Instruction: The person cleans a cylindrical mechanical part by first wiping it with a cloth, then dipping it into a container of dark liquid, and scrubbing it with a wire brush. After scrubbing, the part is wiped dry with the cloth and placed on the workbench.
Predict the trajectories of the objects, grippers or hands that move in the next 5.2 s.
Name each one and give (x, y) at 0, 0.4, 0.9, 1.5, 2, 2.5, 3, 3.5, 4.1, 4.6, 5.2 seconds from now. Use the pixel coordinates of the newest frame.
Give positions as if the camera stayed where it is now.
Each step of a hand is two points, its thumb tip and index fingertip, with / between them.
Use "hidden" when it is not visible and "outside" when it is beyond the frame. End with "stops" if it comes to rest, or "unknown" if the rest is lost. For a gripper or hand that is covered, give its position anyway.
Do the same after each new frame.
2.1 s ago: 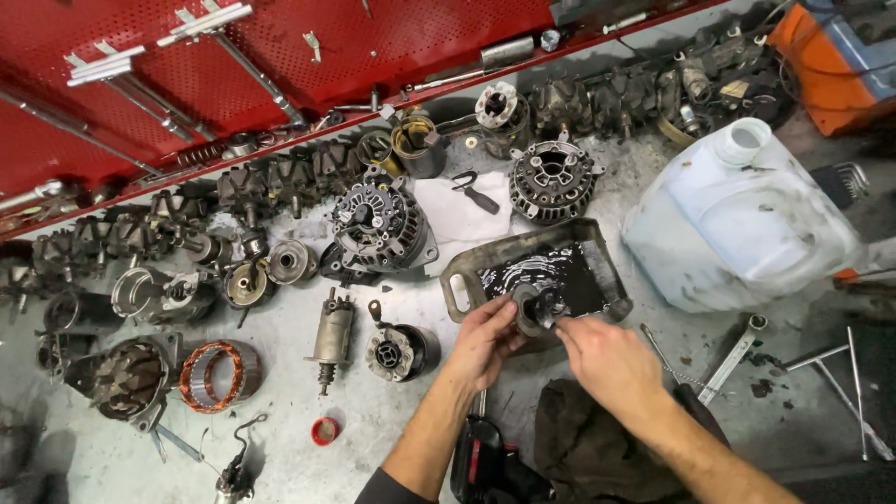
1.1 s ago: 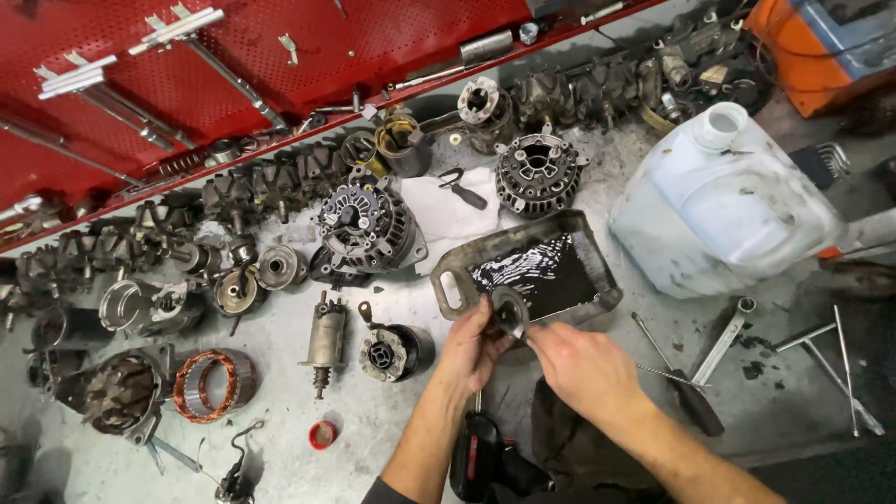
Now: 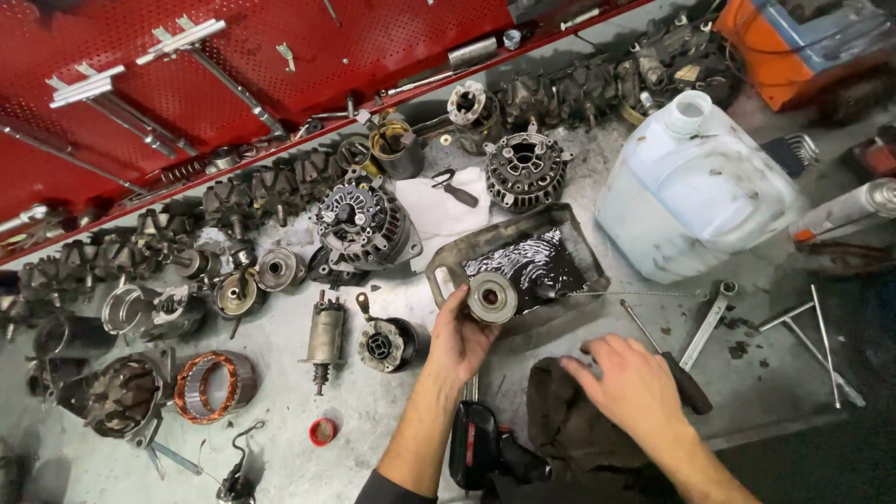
round cylindrical metal part: (491, 298) (500, 307) (532, 309) hidden hidden hidden hidden hidden hidden hidden hidden
dirty dark brown cloth: (591, 417) (592, 440) (615, 461) (682, 486) (661, 503) (672, 435) (704, 475) outside outside (647, 493) (641, 480)
left hand: (465, 287)/(482, 283) (473, 293)/(492, 291) (508, 296)/(522, 295) (631, 423)/(660, 412) (625, 430)/(649, 424) (706, 475)/(741, 473) (726, 494)/(730, 479) (682, 466)/(692, 459) outside/(691, 480) outside/(657, 474) outside/(663, 462)
right hand: (568, 364)/(587, 346) (598, 385)/(602, 377) (664, 396)/(630, 395) (644, 471)/(650, 450) (687, 487)/(743, 476) (720, 479)/(735, 439) (716, 475)/(732, 445) (753, 493)/(790, 454) outside/(671, 439) (638, 473)/(646, 426) (664, 480)/(654, 423)

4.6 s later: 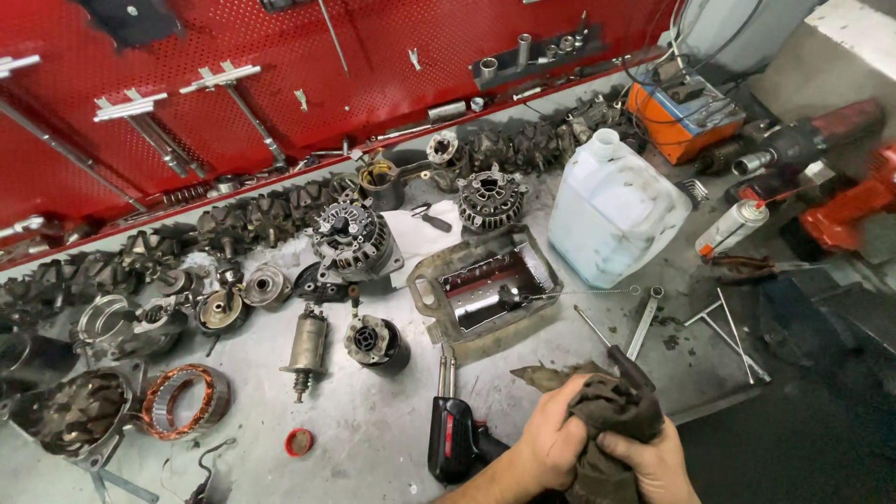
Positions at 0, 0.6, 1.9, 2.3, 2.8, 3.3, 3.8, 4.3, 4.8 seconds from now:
dirty dark brown cloth: (609, 420) (604, 423) (596, 424) (605, 441) (590, 426) (598, 425) (572, 433) (600, 430) (583, 458)
left hand: (584, 420)/(613, 389) (608, 462)/(619, 394) (588, 410)/(591, 400) (612, 443)/(598, 402) (576, 403)/(589, 403) (591, 442)/(596, 411) (586, 421)/(587, 409) (581, 429)/(599, 407) (589, 472)/(587, 428)
right hand: (603, 440)/(607, 401) (627, 450)/(615, 406) (616, 424)/(613, 385) (656, 434)/(615, 383) (604, 472)/(629, 388) (666, 434)/(628, 373) (579, 500)/(617, 387) (653, 421)/(628, 385) (632, 484)/(615, 400)

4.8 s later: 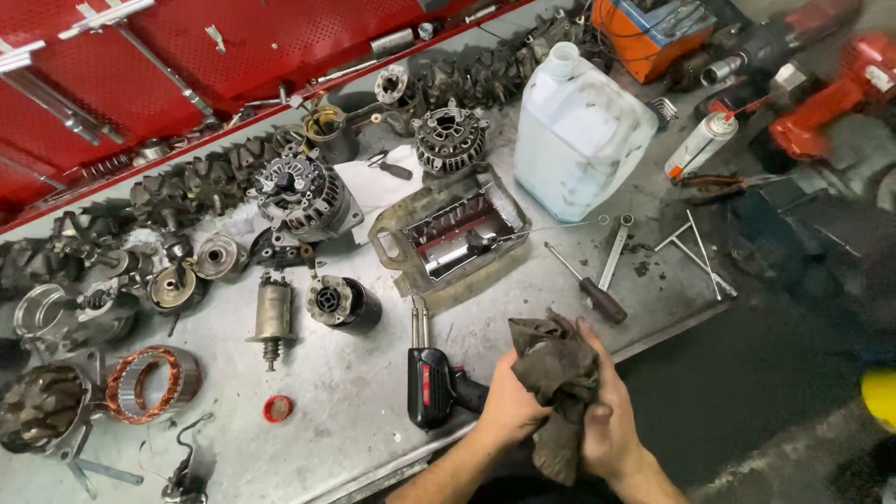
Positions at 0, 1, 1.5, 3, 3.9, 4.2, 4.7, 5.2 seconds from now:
round cylindrical metal part: hidden hidden hidden (578, 354) (562, 384) (548, 378) (485, 341) (497, 352)
dirty dark brown cloth: (557, 385) (586, 374) (590, 383) (604, 361) (631, 414) (628, 394) (614, 356) (573, 356)
left hand: (565, 397)/(561, 356) (557, 389)/(577, 367) (555, 401)/(551, 335) (568, 404)/(559, 329) (554, 429)/(568, 336) (556, 416)/(550, 334) (442, 320)/(501, 310) (462, 326)/(507, 314)
right hand: (603, 404)/(587, 326) (643, 375)/(650, 347) (627, 445)/(615, 357) (641, 388)/(612, 363) (671, 385)/(629, 370) (637, 393)/(621, 365) (653, 376)/(655, 355) (595, 365)/(606, 362)

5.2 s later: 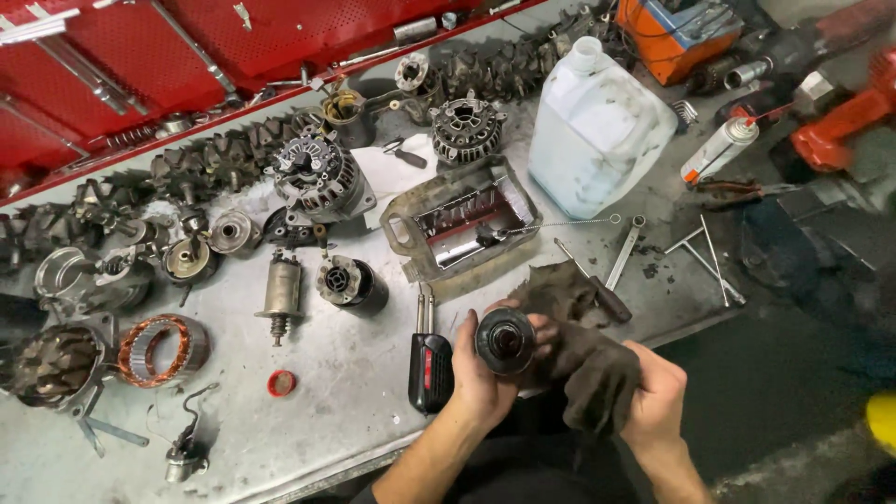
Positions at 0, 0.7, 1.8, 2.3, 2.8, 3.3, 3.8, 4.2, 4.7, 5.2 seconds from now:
dirty dark brown cloth: (581, 350) (540, 319) (542, 314) (544, 310) (544, 313) (545, 315) (551, 315) (549, 318) (543, 314) (543, 306)
left hand: (471, 313)/(517, 303) (474, 324)/(493, 300) (492, 318)/(518, 301) (516, 342)/(521, 299) (504, 327)/(530, 304) (512, 339)/(521, 307) (542, 370)/(531, 301) (500, 338)/(531, 332) (509, 349)/(517, 317) (514, 346)/(520, 309)
right hand: (603, 360)/(614, 358) (506, 369)/(501, 321) (527, 355)/(532, 320) (525, 339)/(535, 314) (530, 354)/(535, 341) (524, 351)/(525, 325) (526, 354)/(527, 330) (535, 364)/(543, 334) (516, 348)/(524, 317) (521, 338)/(523, 321)

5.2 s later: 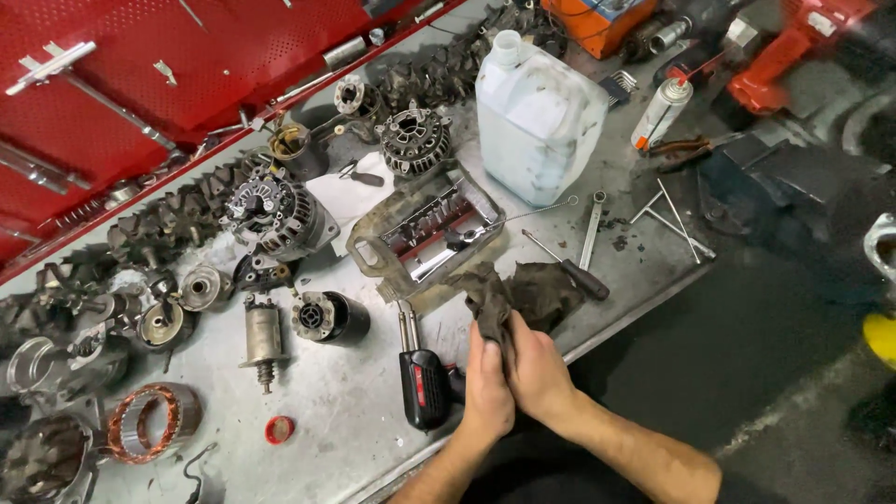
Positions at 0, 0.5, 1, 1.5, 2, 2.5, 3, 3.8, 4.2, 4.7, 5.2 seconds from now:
round cylindrical metal part: hidden (470, 371) (464, 355) (471, 357) (445, 356) (478, 359) (450, 340) (426, 359) (435, 354) (446, 361) (453, 357)
dirty dark brown cloth: (515, 302) (506, 324) (531, 335) (503, 331) (518, 404) (506, 390) (511, 368) (500, 399) (502, 370) (514, 378) (496, 406)
left hand: (492, 349)/(494, 310) (450, 338)/(482, 325) (441, 330)/(485, 320) (450, 332)/(478, 325) (447, 368)/(464, 319) (462, 325)/(490, 310) (415, 319)/(471, 310) (399, 332)/(460, 334) (409, 325)/(458, 330) (422, 341)/(464, 337) (440, 339)/(450, 312)
right hand: (499, 338)/(499, 321) (500, 352)/(511, 339) (562, 324)/(555, 313) (496, 403)/(478, 358) (521, 401)/(487, 371) (509, 395)/(482, 352) (525, 390)/(498, 344) (510, 432)/(476, 380) (502, 370)/(458, 337) (487, 413)/(462, 357) (496, 411)/(460, 366)

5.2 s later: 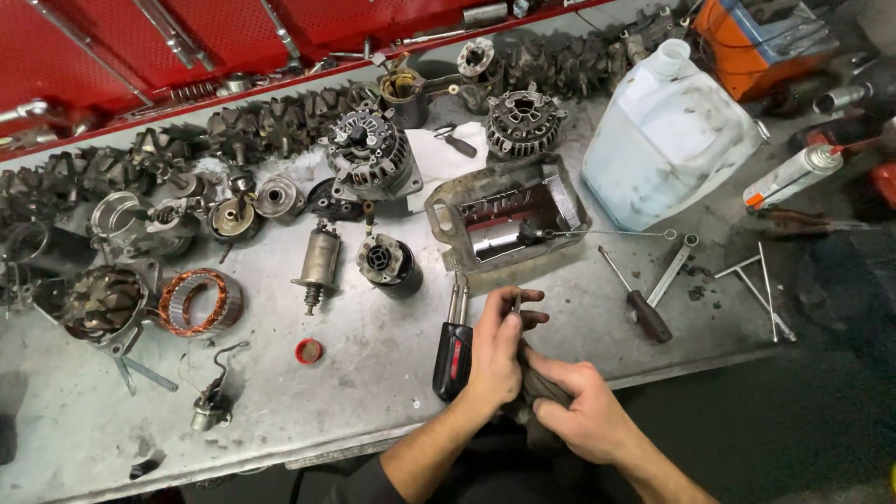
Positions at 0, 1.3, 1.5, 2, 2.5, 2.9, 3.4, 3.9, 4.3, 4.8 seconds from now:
round cylindrical metal part: (519, 336) (563, 354) (561, 359) (528, 347) (529, 347) (524, 345) (519, 341) (548, 378) (524, 355) (533, 356)
dirty dark brown cloth: (543, 398) (605, 423) (597, 432) (574, 422) (560, 412) (535, 401) (562, 427) (568, 453) (563, 411) (565, 394)
left hand: (515, 315)/(525, 293) (581, 388)/(562, 295) (582, 399)/(565, 303) (492, 303)/(554, 306) (504, 305)/(554, 304) (514, 313)/(544, 312) (540, 368)/(543, 296) (559, 433)/(568, 331) (556, 381)/(539, 301) (521, 330)/(560, 315)
right hand: (543, 402)/(517, 347) (621, 380)/(598, 351) (590, 380)/(578, 352) (586, 387)/(564, 372) (571, 396)/(557, 356) (544, 407)/(517, 353) (570, 406)/(530, 367) (617, 430)/(562, 387) (579, 415)/(556, 373) (569, 395)/(558, 347)

